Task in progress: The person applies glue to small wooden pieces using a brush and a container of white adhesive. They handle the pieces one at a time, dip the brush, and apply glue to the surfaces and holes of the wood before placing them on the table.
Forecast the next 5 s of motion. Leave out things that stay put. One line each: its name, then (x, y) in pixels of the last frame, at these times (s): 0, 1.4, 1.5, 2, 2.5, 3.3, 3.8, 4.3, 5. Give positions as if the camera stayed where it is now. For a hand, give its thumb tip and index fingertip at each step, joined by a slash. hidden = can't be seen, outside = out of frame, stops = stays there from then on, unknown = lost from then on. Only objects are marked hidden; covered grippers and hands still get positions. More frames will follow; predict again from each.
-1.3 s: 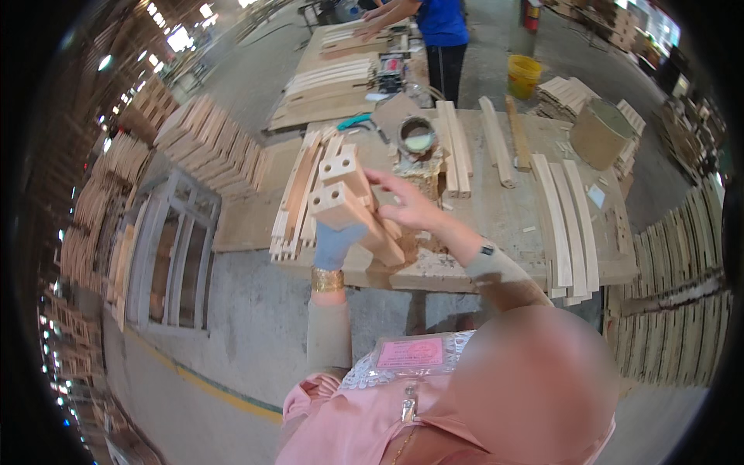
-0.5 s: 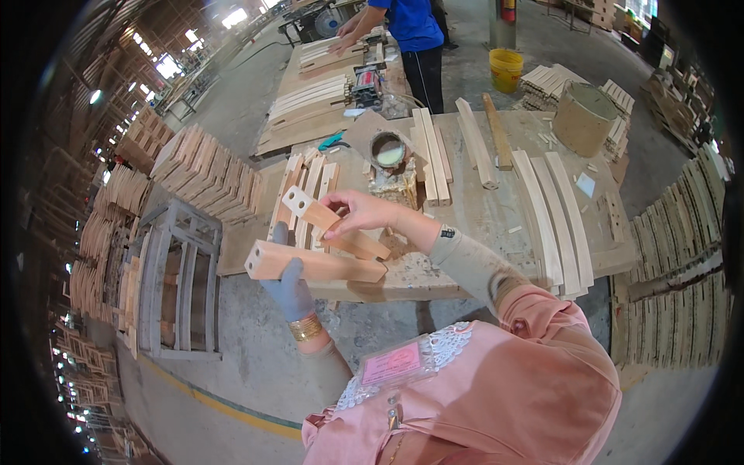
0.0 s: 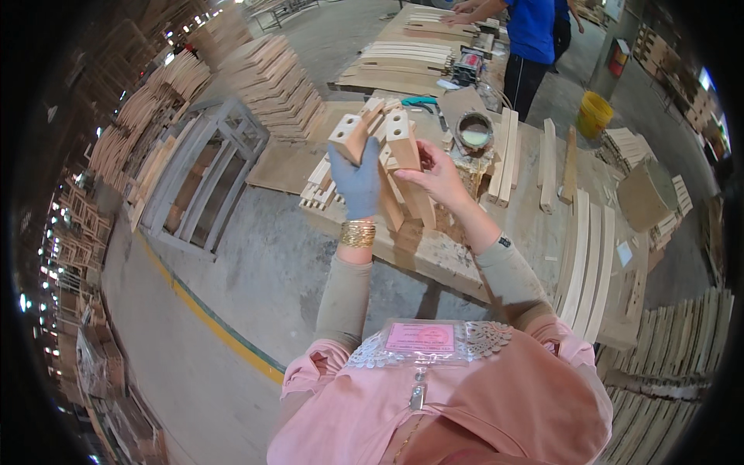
pair of drilled wooden rails: (389, 160) (380, 170) (384, 168) (380, 171) (384, 166) (382, 163) (424, 166) (418, 164) (439, 162)
thin wooden glue brush: hidden hidden hidden hidden (472, 211) (476, 193) (488, 120) (500, 125) (515, 131)
left hand: (373, 139)/(352, 131) (348, 124)/(363, 115) (347, 124)/(367, 114) (370, 137)/(370, 116) (393, 154)/(363, 127) (391, 148)/(364, 125) (441, 160)/(408, 124) (436, 161)/(403, 127) (460, 166)/(428, 130)
right hand: (396, 175)/(406, 143) (403, 188)/(398, 149) (404, 187)/(399, 149) (397, 191)/(392, 158) (472, 203)/(466, 191) (479, 199)/(472, 188) (479, 114)/(488, 117) (496, 118)/(496, 126) (522, 125)/(519, 133)

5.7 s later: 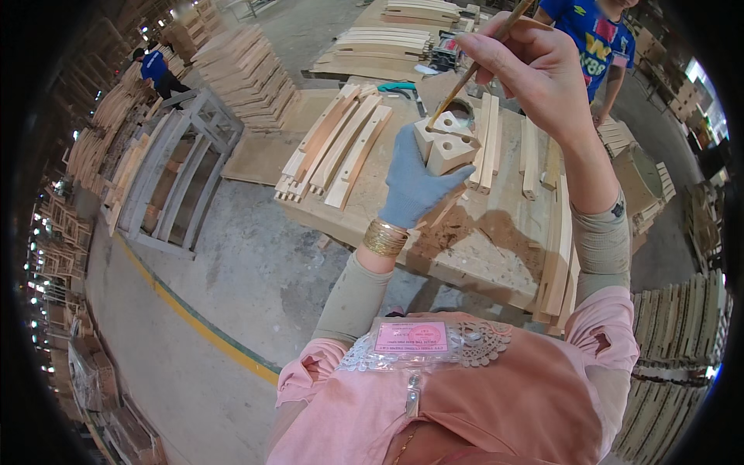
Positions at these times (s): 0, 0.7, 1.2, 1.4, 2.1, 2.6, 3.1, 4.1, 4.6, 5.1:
pair of drilled wooden rails: (444, 157) (446, 156) (433, 151) (420, 156) (417, 159) (417, 159) (416, 162) (440, 157) stops
thin wooden glue brush: (479, 62) (457, 58) (497, 57) (471, 92) (477, 114) (498, 109) (496, 137) (517, 69) (472, 66) (482, 67)
left hand: (470, 169)/(432, 128) (471, 169)/(435, 126) (461, 168)/(424, 130) (450, 166)/(410, 127) (443, 167)/(401, 127) (445, 166)/(399, 126) (447, 171)/(403, 130) (463, 173)/(425, 132) stops
right hand: (472, 45)/(466, 43) (434, 61)/(437, 61) (490, 43)/(493, 49) (463, 88)/(468, 92) (478, 104)/(479, 115) (511, 104)/(504, 110) (503, 129)/(498, 134) (517, 50)/(514, 50) (455, 70)/(460, 65) (459, 54)/(466, 57)

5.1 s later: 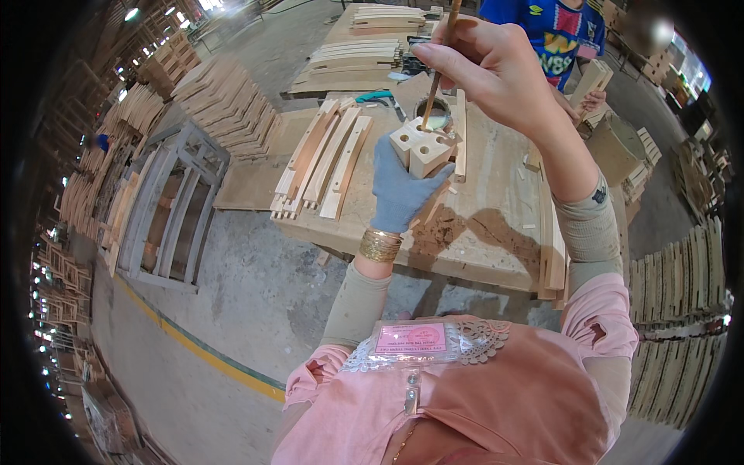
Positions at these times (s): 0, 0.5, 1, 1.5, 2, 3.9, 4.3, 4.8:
pair of drilled wooden rails: (421, 155) (412, 160) (399, 166) (399, 162) (404, 155) (400, 161) (399, 161) (405, 156)
thin wooden glue brush: (442, 60) (447, 75) (441, 96) (462, 111) (478, 79) (440, 100) (453, 109) (481, 66)
left hand: (447, 166)/(408, 135) (443, 169)/(399, 139) (432, 172)/(386, 141) (429, 167)/(383, 135) (435, 162)/(392, 137) (429, 166)/(383, 139) (429, 163)/(381, 135) (433, 161)/(390, 136)
right hand: (420, 52)/(428, 55) (438, 69)/(448, 71) (437, 90)/(444, 94) (477, 102)/(472, 109) (500, 64)/(497, 76) (433, 98)/(440, 102) (456, 96)/(457, 104) (500, 51)/(490, 60)

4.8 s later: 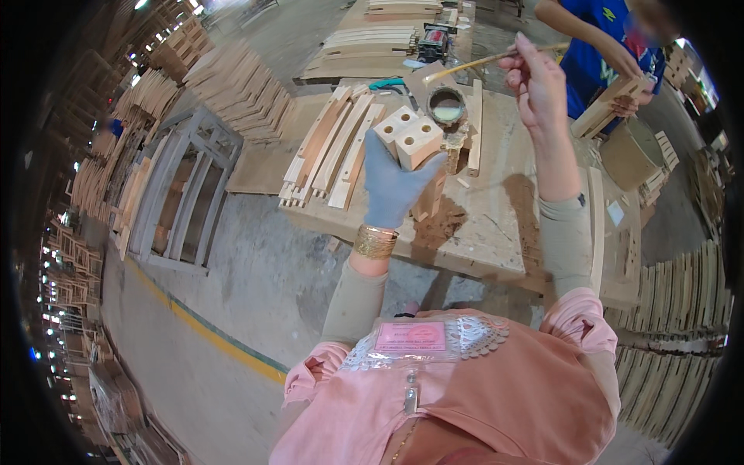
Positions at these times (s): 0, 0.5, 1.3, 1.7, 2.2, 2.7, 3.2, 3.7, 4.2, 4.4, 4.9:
pair of drilled wooden rails: (414, 150) (414, 149) (410, 149) (374, 148) (335, 196) (324, 200) (317, 194) (311, 198) (315, 198) stops
thin wooden glue brush: (498, 57) (476, 67) (504, 33) (526, 71) (486, 97) (474, 107) (492, 122) (497, 99) (509, 124) (507, 124) (513, 126)
left hand: (443, 156)/(398, 128) (439, 157)/(394, 124) (436, 158)/(389, 133) (388, 148)/(356, 128) (244, 196)/(260, 169) (243, 211)/(254, 189) (249, 217)/(254, 205) (256, 220)/(255, 206) unknown
right hand: (518, 42)/(508, 51) (466, 47)/(462, 56) (522, 3)/(511, 11) (541, 55)/(532, 61) (479, 92)/(481, 96) (470, 101)/(471, 106) (492, 114)/(487, 119) (519, 94)/(510, 99) (511, 116)/(501, 114) (499, 121)/(488, 117) (507, 125)/(494, 120)

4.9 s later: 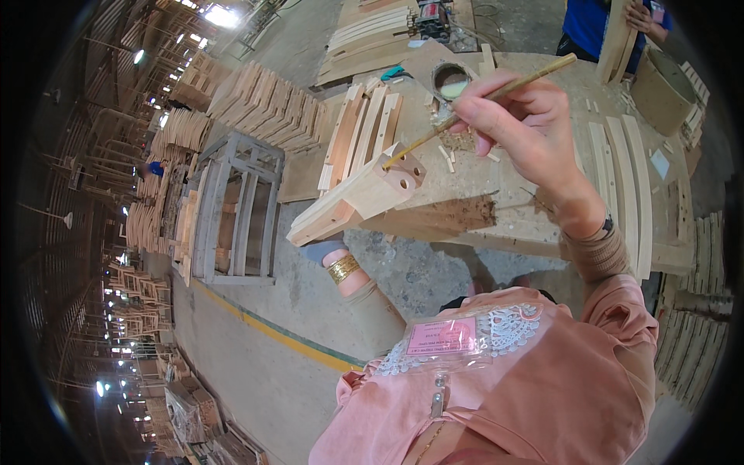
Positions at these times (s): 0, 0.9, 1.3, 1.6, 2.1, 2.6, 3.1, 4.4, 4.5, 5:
pair of drilled wooden rails: (360, 195) (362, 189) (360, 188) (366, 182) (363, 186) (364, 185) (365, 186) (353, 193) (355, 189) (365, 178)
thin wooden glue brush: (479, 106) (477, 76) (486, 80) (509, 85) (486, 76) (486, 87) (476, 92) (478, 78) (482, 79) (508, 91)
left hand: (314, 211)/(312, 202) (295, 232)/(300, 215) (292, 230)/(296, 214) (295, 230)/(299, 214) (296, 231)/(301, 215) (299, 225)/(303, 210) (308, 214)/(309, 205) (293, 238)/(296, 223) (292, 238)/(296, 222) (296, 229)/(300, 215)
right hand: (468, 108)/(458, 104) (465, 76)/(471, 78) (483, 76)/(485, 81) (509, 78)/(504, 82) (510, 62)/(507, 73) (484, 73)/(476, 76) (457, 91)/(453, 92) (475, 74)/(482, 77) (478, 75)/(484, 78) (504, 82)/(501, 90)

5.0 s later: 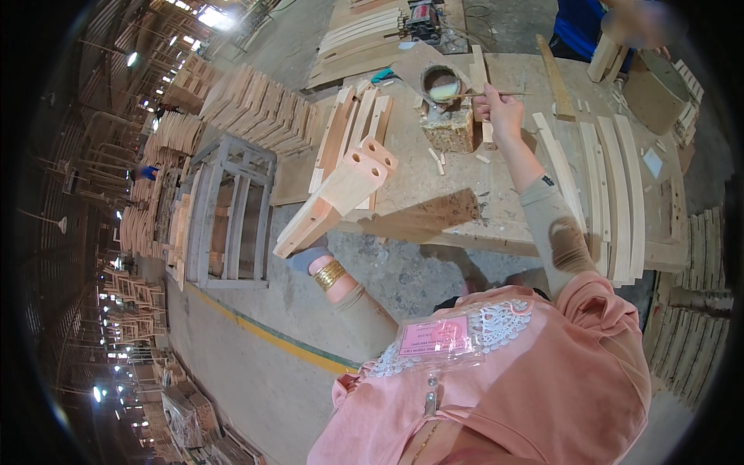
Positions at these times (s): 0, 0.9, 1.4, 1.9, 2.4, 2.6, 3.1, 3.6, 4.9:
pair of drilled wooden rails: (341, 193) (332, 198) (329, 200) (327, 202) (328, 200) (332, 196) (327, 206) (329, 200) (335, 199)
thin wooden glue brush: (482, 94) (460, 95) (450, 104) (460, 106) (469, 64) (462, 69) (454, 83) (478, 90) (452, 108)
right hand: (478, 85)/(475, 93) (470, 77)/(463, 83) (436, 105)/(431, 106) (444, 105)/(437, 107) (470, 55)/(463, 58) (452, 70)/(457, 72) (451, 82)/(454, 82) (481, 81)/(476, 89) (442, 103)/(435, 107)

